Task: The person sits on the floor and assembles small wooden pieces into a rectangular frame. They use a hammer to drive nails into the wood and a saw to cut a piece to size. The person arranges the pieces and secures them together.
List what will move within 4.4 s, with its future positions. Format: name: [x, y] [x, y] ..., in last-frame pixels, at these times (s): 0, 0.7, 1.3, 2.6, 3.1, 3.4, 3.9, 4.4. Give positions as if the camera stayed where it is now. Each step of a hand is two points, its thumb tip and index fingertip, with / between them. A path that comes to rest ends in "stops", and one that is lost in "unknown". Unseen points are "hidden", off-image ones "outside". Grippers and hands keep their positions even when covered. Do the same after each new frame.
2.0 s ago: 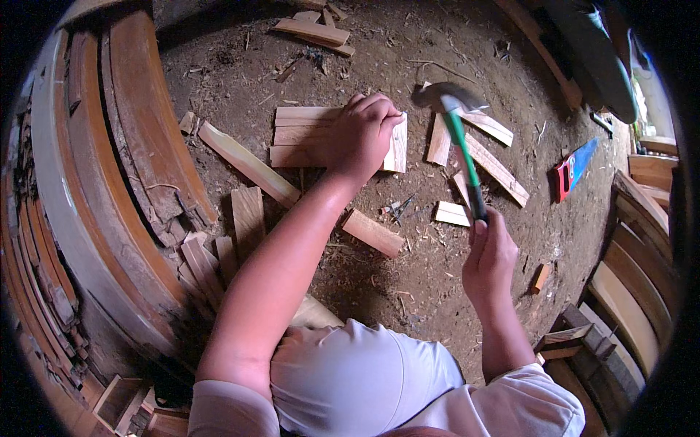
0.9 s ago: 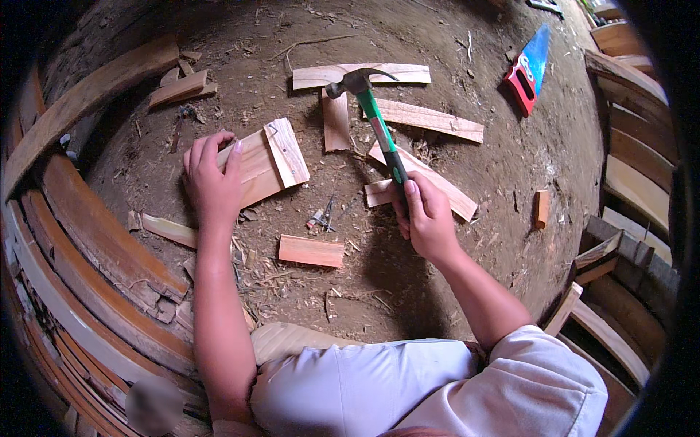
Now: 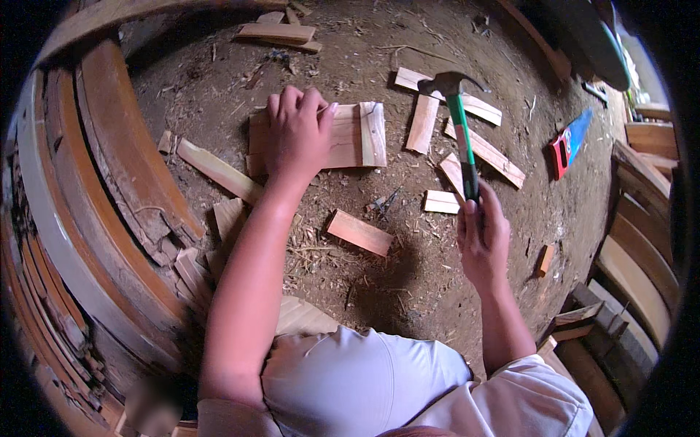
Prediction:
green-handled claw hammer: [462, 137] [446, 132] [434, 146] [473, 156] [470, 167] stops
small metal nail: hidden hidden hidden hidden hidden hidden [386, 115] [373, 108]
right hand: [465, 203]/[469, 179] [469, 214]/[474, 172] [450, 216]/[457, 178] [491, 206]/[498, 181] [424, 205]/[419, 193] [426, 204]/[423, 194] [407, 113]/[399, 108] [385, 96]/[375, 78]

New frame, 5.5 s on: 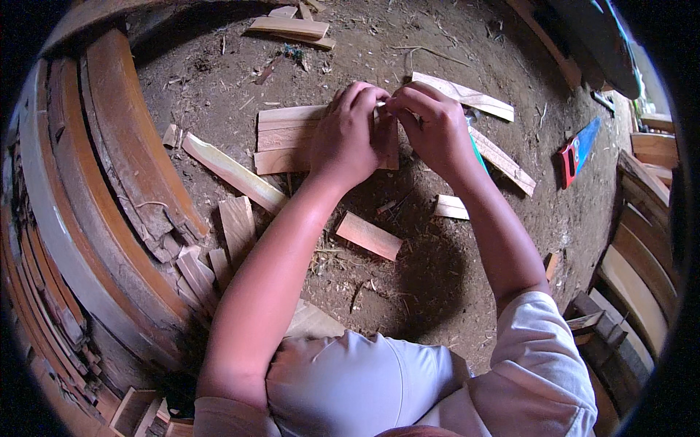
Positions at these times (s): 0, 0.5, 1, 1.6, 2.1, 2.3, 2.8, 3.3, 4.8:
green-handled claw hammer: [477, 151] [478, 154] [479, 157] [456, 137] [475, 133] [447, 142] [455, 292] [443, 292] [446, 290]
left hand: [390, 117]/[385, 96] [391, 110]/[381, 107] [392, 109]/[382, 107] [394, 108]/[387, 107] [391, 108]/[383, 109] [395, 109]/[386, 109] [398, 113]/[386, 110] [403, 110]/[389, 106] [394, 113]/[383, 106]
right hand: [398, 112]/[394, 101] [415, 120]/[399, 91] [499, 208]/[505, 197] [479, 214]/[478, 171] [488, 220]/[492, 176] [474, 213]/[473, 176] [474, 311]/[480, 295] [427, 237]/[403, 202] [450, 298]/[464, 279]

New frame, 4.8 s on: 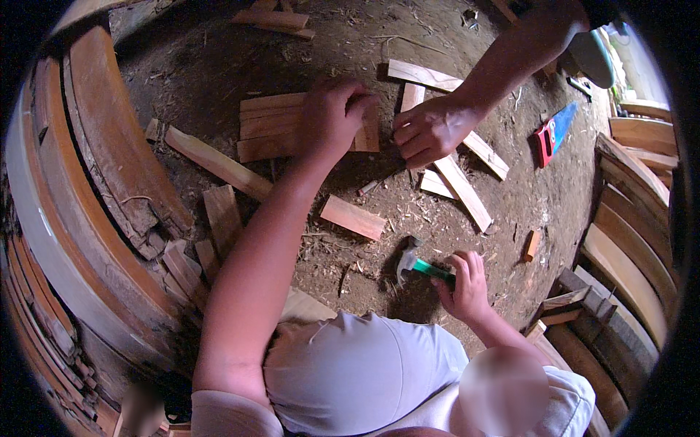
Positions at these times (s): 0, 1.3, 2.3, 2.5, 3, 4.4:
green-handled claw hammer: [431, 270] [440, 201] [445, 113] [441, 109] [414, 124] [461, 139]
left hand: [373, 99]/[362, 93] [373, 93]/[362, 93] [373, 93]/[363, 93] [374, 94]/[363, 93] [372, 95]/[362, 95] [359, 97]/[360, 80]
right hand: [436, 278]/[449, 258] [443, 245]/[446, 220] [454, 177]/[459, 133] [452, 181]/[454, 138] [442, 178]/[442, 139] [445, 208]/[445, 190]

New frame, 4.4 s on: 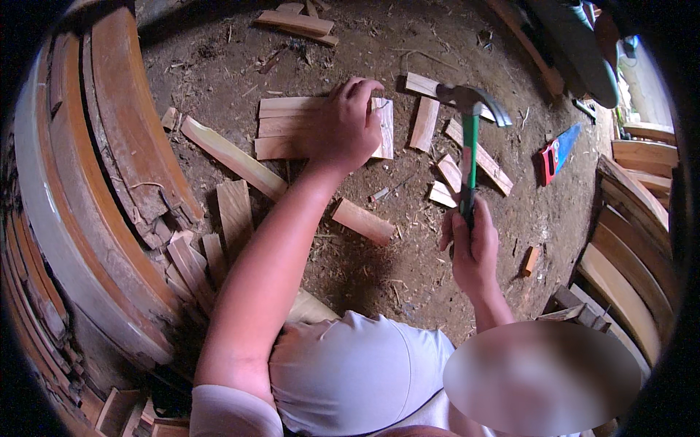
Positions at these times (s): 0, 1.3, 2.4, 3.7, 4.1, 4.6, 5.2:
green-handled claw hammer: [469, 153] [464, 130] [431, 140] [432, 136] [463, 143] [428, 145] [439, 146]
left hand: [374, 106]/[376, 90] [387, 102]/[379, 104] [358, 108]/[354, 98] [356, 102]/[352, 96] stops
right hand: [450, 218]/[451, 201] [456, 205]/[462, 160] [452, 207]/[450, 163] [453, 208]/[459, 166] [458, 205]/[468, 169] [445, 206]/[448, 169] [450, 206]/[455, 166]

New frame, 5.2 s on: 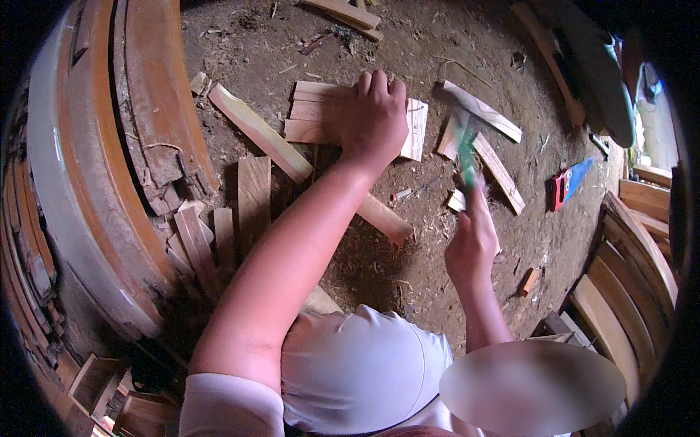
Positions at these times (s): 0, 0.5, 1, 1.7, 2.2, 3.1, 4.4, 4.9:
green-handled claw hammer: [467, 155] [499, 152] [449, 147] [448, 142] [461, 144] [419, 232] [415, 228] [414, 227]
wooden panel with cross strip: [355, 119] [356, 117] [355, 118] [354, 116] [355, 117] [370, 116] stops
left hand: [395, 99]/[393, 94] [395, 99]/[393, 93] [394, 101]/[393, 94] [393, 101]/[392, 96] [392, 103]/[391, 96] [386, 158]/[419, 90] [385, 154]/[407, 91] [378, 153]/[404, 90]
right hand: [467, 215]/[480, 177] [478, 218]/[497, 181] [469, 210]/[482, 173] [459, 215]/[467, 171] [461, 210]/[474, 172] [435, 272]/[446, 247] stops

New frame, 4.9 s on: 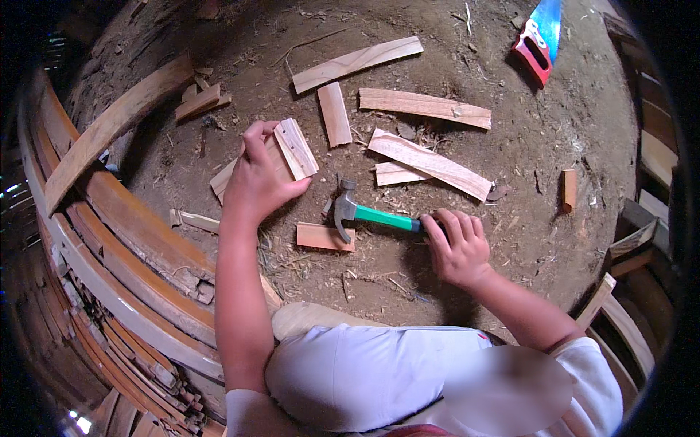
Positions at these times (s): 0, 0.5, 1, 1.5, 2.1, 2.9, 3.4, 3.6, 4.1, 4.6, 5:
green-handled claw hammer: [380, 216] [379, 216] [381, 217] [381, 214] [379, 186] hidden hidden hidden hidden hidden hidden
wooden panel with cross strip: [266, 165] [268, 163] [269, 163] [207, 138] [140, 371] [223, 394] [208, 422] [210, 430] [205, 435] [217, 424] [218, 420]
left hand: [305, 178]/[269, 126] [308, 175]/[269, 123] [304, 177]/[266, 123] [230, 156]/[141, 106] [77, 386]/[65, 309] [192, 394]/[180, 383] [201, 412]/[171, 424] [204, 415]/outside [198, 425]/outside [197, 423]/[180, 416] [197, 420]/[183, 410]
right hand: [433, 240]/[426, 214] [433, 242]/[427, 215] [432, 241]/[426, 215] [431, 240]/[425, 213] [430, 212]/[426, 190] [439, 169]/[442, 143] [438, 173]/[443, 147] [435, 175]/[440, 149] [434, 180]/[440, 153] [433, 188]/[440, 160] [432, 190]/[439, 162]

